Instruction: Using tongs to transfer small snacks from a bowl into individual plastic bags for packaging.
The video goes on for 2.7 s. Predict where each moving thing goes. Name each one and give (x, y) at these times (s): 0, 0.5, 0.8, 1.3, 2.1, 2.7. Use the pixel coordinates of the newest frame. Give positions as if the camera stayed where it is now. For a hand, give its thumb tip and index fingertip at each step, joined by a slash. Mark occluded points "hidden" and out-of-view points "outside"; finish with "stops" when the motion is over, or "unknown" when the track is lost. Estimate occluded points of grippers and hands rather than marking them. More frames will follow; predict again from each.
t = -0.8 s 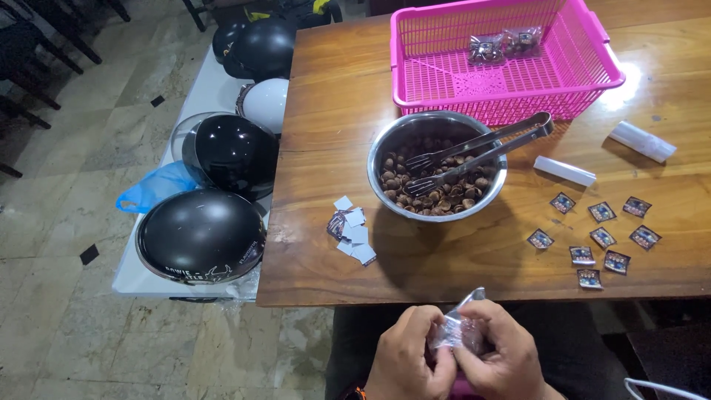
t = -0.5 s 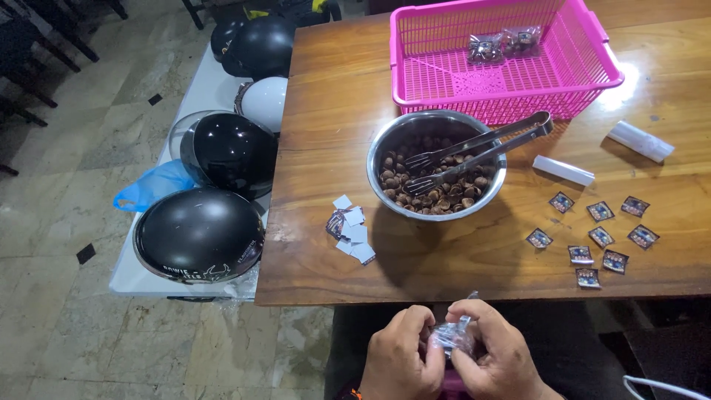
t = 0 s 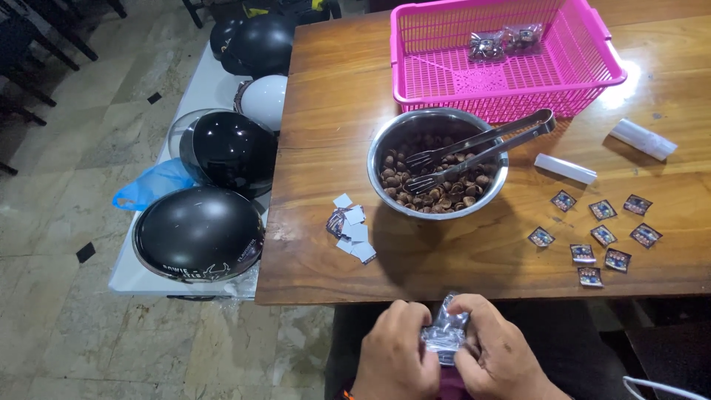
small clear plastic bag: (446, 331) (439, 332) (434, 368) (439, 367) (457, 355) (443, 345)
left hand: (424, 353)/(425, 329) (407, 354)/(419, 343) (419, 371)/(430, 356) (409, 348)/(421, 361) (421, 325)/(433, 328) (450, 336)/(458, 314)
right hand: (468, 353)/(451, 313) (437, 373)/(432, 364) (445, 367)/(464, 373) (467, 360)/(461, 363) (485, 335)/(473, 341) (464, 354)/(455, 365)

